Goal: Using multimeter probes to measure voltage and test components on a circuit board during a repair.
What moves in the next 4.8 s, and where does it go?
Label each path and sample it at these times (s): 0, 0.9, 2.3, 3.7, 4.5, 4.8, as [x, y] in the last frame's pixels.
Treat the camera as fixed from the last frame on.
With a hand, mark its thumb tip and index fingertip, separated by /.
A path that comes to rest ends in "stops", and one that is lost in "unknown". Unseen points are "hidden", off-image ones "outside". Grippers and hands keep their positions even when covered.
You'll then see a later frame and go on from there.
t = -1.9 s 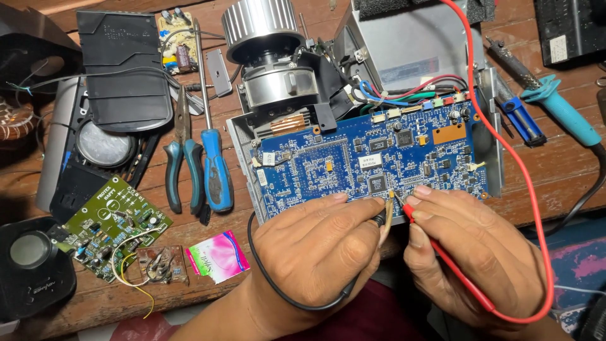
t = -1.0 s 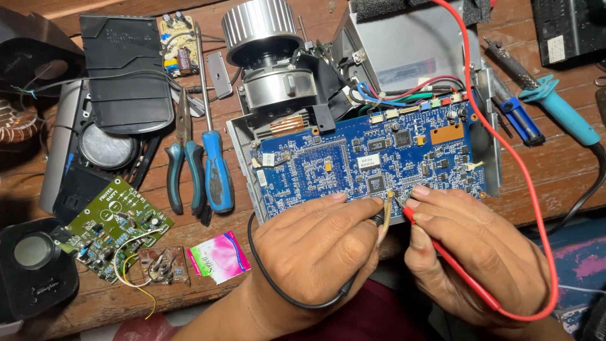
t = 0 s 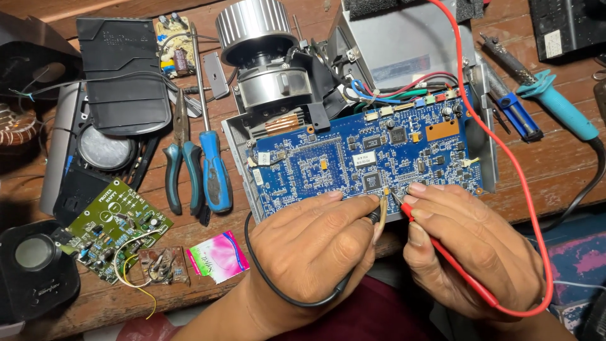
red multimeter probe: [446, 253] [440, 251] [473, 238] [468, 237] stops
black multimeter probe with taped tip: [364, 243] [365, 243] [381, 249] [379, 248] stops
left hand: [376, 230]/[369, 226] [380, 229]/[372, 224] [398, 229]/[387, 224] [396, 225]/[384, 229] [393, 227]/[385, 223] [391, 227]/[385, 224]
right hand: [413, 230]/[418, 214] [407, 229]/[417, 212] [434, 215]/[440, 201] [430, 215]/[432, 200] stops

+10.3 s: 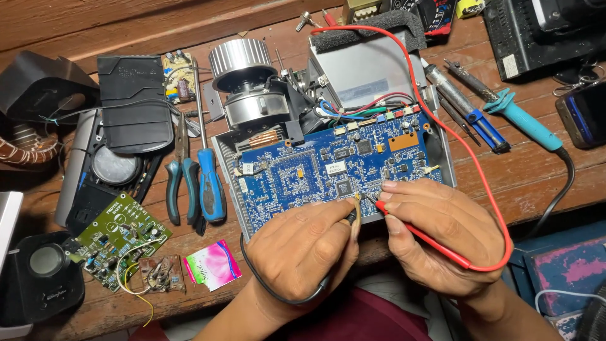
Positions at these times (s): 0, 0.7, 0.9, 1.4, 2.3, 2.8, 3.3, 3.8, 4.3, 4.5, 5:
red multimeter probe: [420, 235] [422, 236] [421, 236] [421, 236] [422, 236] [422, 236] [434, 226] [422, 236] [418, 239] stops
right hand: [391, 220]/[389, 207] [393, 221]/[391, 208] [393, 221]/[389, 210] [393, 221]/[389, 210] [393, 222]/[389, 210] [393, 220]/[389, 209] [400, 204]/[398, 198] [392, 216]/[392, 206] [391, 221]/[388, 207] stops

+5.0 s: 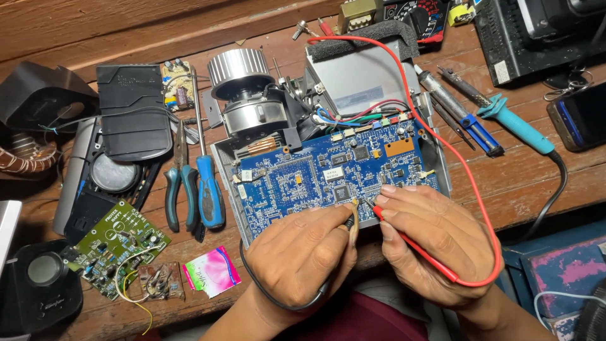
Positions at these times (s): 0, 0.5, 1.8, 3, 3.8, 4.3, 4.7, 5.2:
red multimeter probe: [413, 243] [408, 249] [415, 249] [398, 259] [390, 253] [396, 254] stops
black multimeter probe with taped tip: [341, 247] [341, 245] [342, 247] [260, 154] stops
left hand: [353, 234]/[348, 229] [353, 232]/[348, 228] [355, 233]/[347, 230] [289, 137]/[283, 132] [280, 144]/[278, 138] stops
right hand: [387, 228]/[385, 215] [384, 230]/[388, 216] [389, 233]/[391, 217] [373, 241]/[378, 222] stops

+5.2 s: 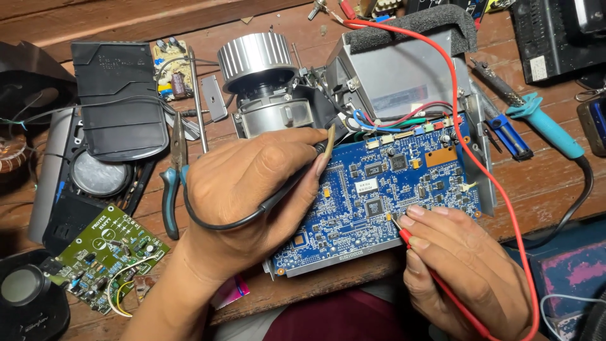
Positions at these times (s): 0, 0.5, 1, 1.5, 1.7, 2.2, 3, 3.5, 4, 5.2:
red multimeter probe: [440, 282] [442, 285] [439, 281] [440, 283] [438, 282] [440, 283] [440, 287] [441, 286] [441, 285] [482, 279]
black multimeter probe with taped tip: [295, 177] [296, 177] [295, 179] [294, 178] [294, 178] [294, 178] [294, 180] [294, 180] [294, 178] [384, 267]
left hand: [321, 161]/[316, 156] [322, 159]/[317, 155] [323, 161]/[319, 154] [321, 162]/[317, 154] [321, 162]/[317, 155] [321, 162]/[316, 157] [320, 164]/[316, 156] [319, 165]/[316, 157] [319, 164]/[316, 156] [406, 256]/[389, 251]
right hand: [411, 261]/[417, 241] [412, 260]/[418, 243] [410, 258]/[416, 243] [410, 260]/[418, 243] [408, 256]/[418, 243] [413, 260]/[420, 243] [412, 260]/[420, 248] [414, 262]/[421, 247] [411, 263]/[416, 242] [446, 252]/[458, 240]

